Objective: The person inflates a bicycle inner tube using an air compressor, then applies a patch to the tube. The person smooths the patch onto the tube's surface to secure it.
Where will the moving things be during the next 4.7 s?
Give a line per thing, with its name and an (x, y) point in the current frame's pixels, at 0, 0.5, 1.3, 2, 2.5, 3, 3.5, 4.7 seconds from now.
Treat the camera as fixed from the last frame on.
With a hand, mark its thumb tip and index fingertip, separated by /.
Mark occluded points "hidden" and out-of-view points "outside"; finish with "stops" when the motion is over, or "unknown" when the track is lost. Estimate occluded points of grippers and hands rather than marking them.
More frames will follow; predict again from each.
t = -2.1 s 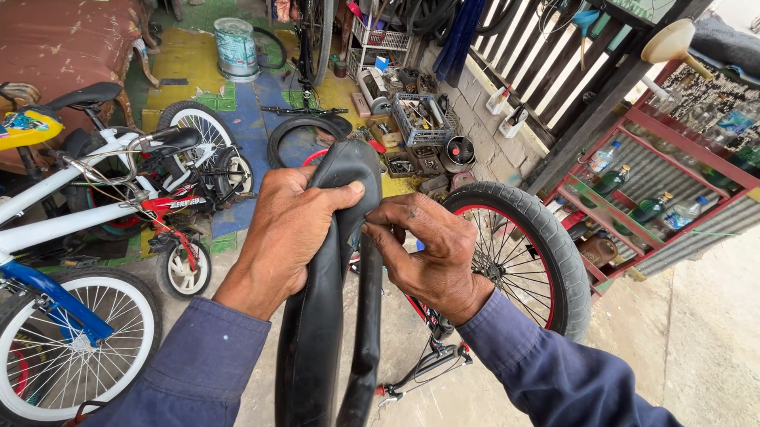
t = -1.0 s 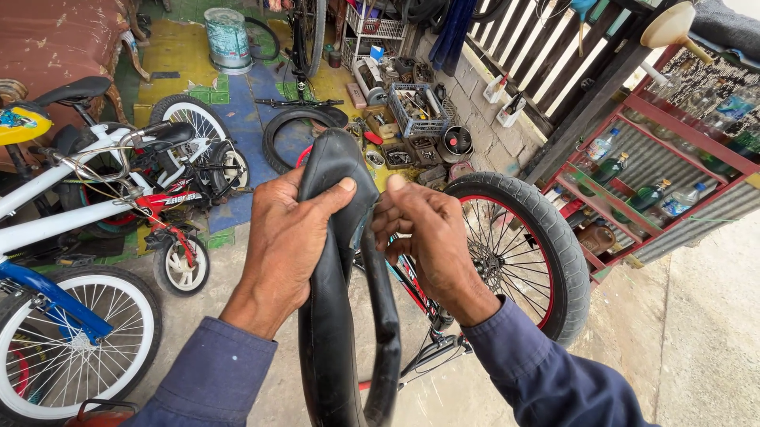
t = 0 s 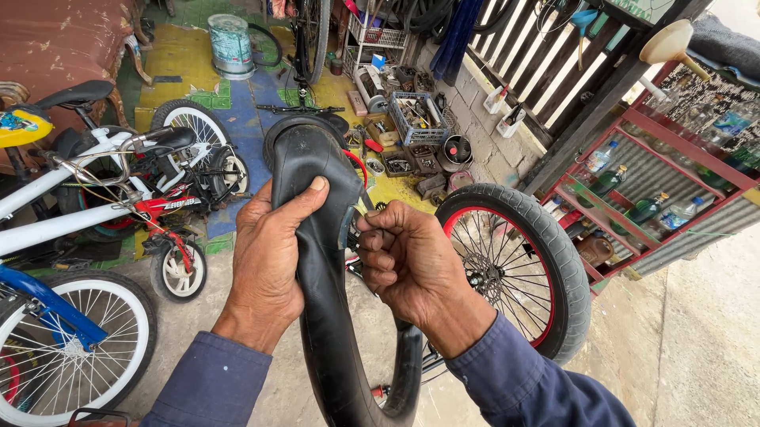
black bicycle inner tube: (323, 273) (316, 272) (339, 275) (432, 236) (420, 191) (381, 146) (402, 103) (355, 191)
left hand: (319, 183)/(322, 171) (322, 189)/(325, 178) (368, 220)/(379, 209) (420, 237)/(403, 226) (426, 171)/(411, 173) (385, 100)/(397, 127) (407, 141)/(361, 104) (345, 179)/(348, 180)
right hand: (376, 217)/(371, 224) (380, 193)/(365, 209) (403, 239)/(407, 241) (419, 275)/(398, 272) (368, 236)/(360, 222) (463, 124)/(444, 108) (417, 74)/(424, 88) (359, 240)/(369, 225)

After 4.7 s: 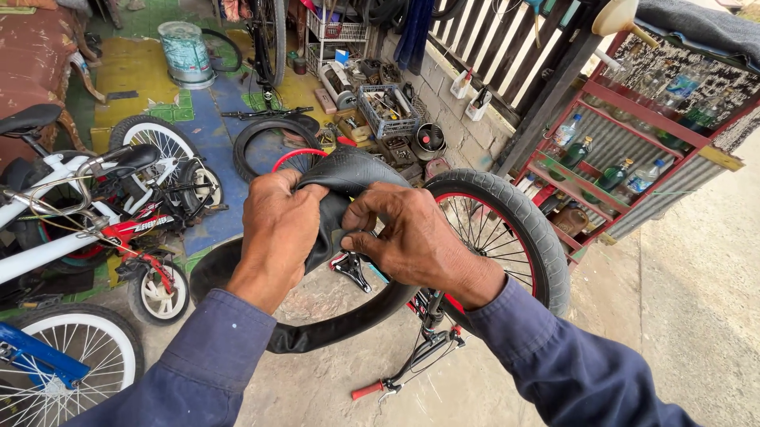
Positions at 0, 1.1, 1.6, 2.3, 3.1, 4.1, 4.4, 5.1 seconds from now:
black bicycle inner tube: (335, 196) (334, 205) (330, 204) (329, 198) (328, 202) (319, 199) (318, 205) (313, 198)
left hand: (323, 184)/(327, 185) (317, 179)/(321, 179) (316, 177)/(319, 174) (314, 175)/(321, 174) (310, 172)/(313, 175) (299, 164)/(300, 165) (300, 170)/(296, 169) (294, 166)/(287, 167)
right hand: (344, 245)/(352, 229) (343, 244)/(349, 228) (340, 239)/(348, 226) (340, 242)/(336, 220) (349, 244)/(363, 230) (336, 246)/(350, 188) (336, 243)/(339, 234) (334, 239)/(327, 211)

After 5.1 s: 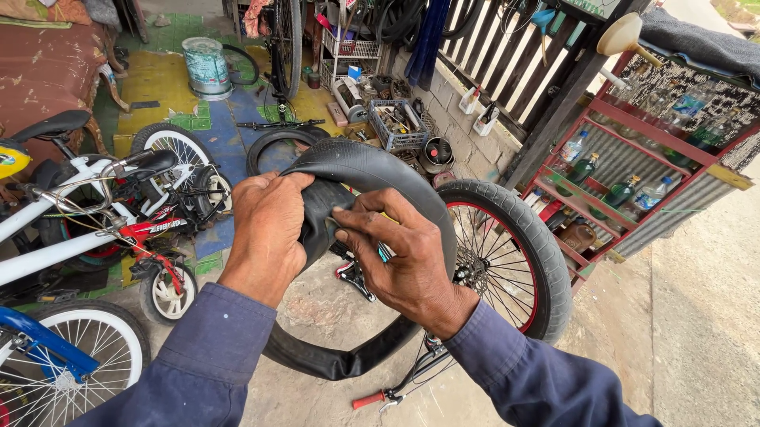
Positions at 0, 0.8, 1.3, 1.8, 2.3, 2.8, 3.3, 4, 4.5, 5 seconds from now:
black bicycle inner tube: (323, 199) (323, 214) (319, 216) (314, 211) (312, 208) (317, 206) (312, 205) (317, 200) (311, 200) (317, 192)
left hand: (306, 169)/(300, 170) (302, 175)/(301, 172) (290, 178)/(290, 172) (284, 175)/(285, 168) (286, 172)/(287, 169) (291, 172)/(292, 168) (282, 169)/(282, 165) (294, 160)/(297, 159) (286, 167)/(291, 163) (300, 156)/(308, 156)
right hand: (342, 237)/(337, 210) (356, 268)/(358, 257) (353, 290)/(355, 279) (358, 302)/(360, 293) (375, 274)/(383, 250) (357, 248)/(348, 232) (347, 282)/(350, 273) (335, 241)/(333, 217) (338, 270)/(335, 258) (336, 229)/(340, 180)

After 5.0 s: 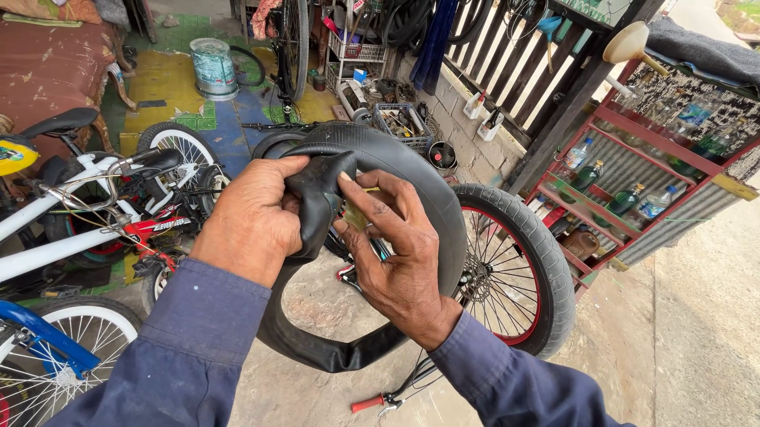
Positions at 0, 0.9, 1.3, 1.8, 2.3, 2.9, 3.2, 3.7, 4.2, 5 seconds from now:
black bicycle inner tube: (318, 190) (320, 178) (324, 183) (326, 179) (323, 180) (323, 174) (325, 179) (325, 177) (330, 183) (325, 176)
left hand: (302, 154)/(311, 154) (309, 166)/(308, 156) (304, 164)/(304, 155) (310, 162)/(310, 156) (298, 159)/(297, 147) (302, 157)/(301, 149) (304, 164)/(303, 153) (304, 157)/(303, 147) (305, 162)/(301, 149) (302, 171)/(295, 159)
right hand: (336, 225)/(340, 177) (338, 211)/(325, 185) (341, 222)/(336, 208) (343, 215)/(339, 184) (338, 226)/(339, 214) (339, 214)/(338, 191) (341, 216)/(348, 212) (338, 215)/(336, 185) (344, 210)/(348, 206) (341, 212)/(348, 206)

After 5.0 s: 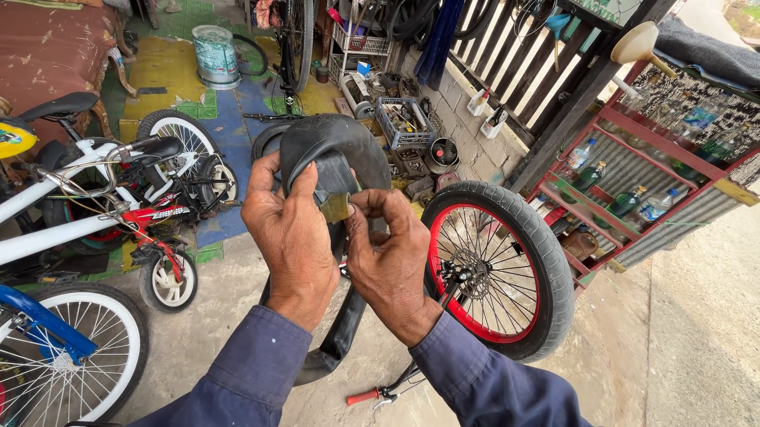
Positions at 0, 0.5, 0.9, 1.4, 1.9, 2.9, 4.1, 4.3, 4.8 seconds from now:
left hand: (309, 166)/(303, 153) (308, 159)/(303, 147) (306, 167)/(302, 156) (314, 149)/(311, 141) (316, 154)/(307, 143) (303, 150)/(306, 144) (320, 158)/(321, 149) (320, 158)/(322, 149) (317, 159)/(316, 148)
right hand: (348, 210)/(355, 204) (347, 212)/(351, 197) (344, 210)/(348, 213) (349, 200)/(356, 188) (347, 196)/(351, 200) (342, 203)/(347, 198) (342, 206)/(341, 178) (341, 205)/(332, 178) (337, 203)/(339, 193)

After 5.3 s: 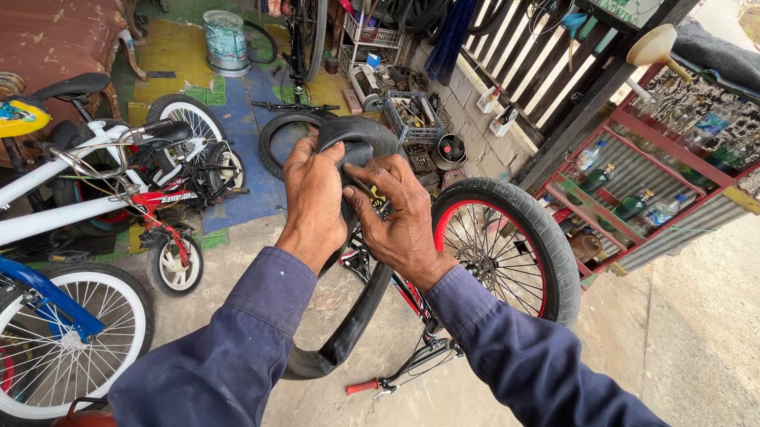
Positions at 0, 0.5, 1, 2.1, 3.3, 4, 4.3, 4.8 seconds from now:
black bicycle inner tube: (354, 152) (353, 162) (353, 160) (354, 160) (348, 183) (359, 142) (331, 191) (335, 206)
left hand: (336, 144)/(337, 132) (339, 153)/(342, 144) (335, 151)/(339, 144) (338, 153)/(341, 146) (337, 152)/(345, 141) (352, 154)/(332, 192) (328, 151)/(315, 199) (332, 148)/(318, 193)
right hand: (348, 194)/(347, 165) (358, 197)/(358, 189) (348, 202)/(345, 170) (353, 199)/(350, 184) (360, 217)/(370, 178) (349, 191)/(352, 182) (343, 182)/(346, 174) (342, 183)/(344, 170)

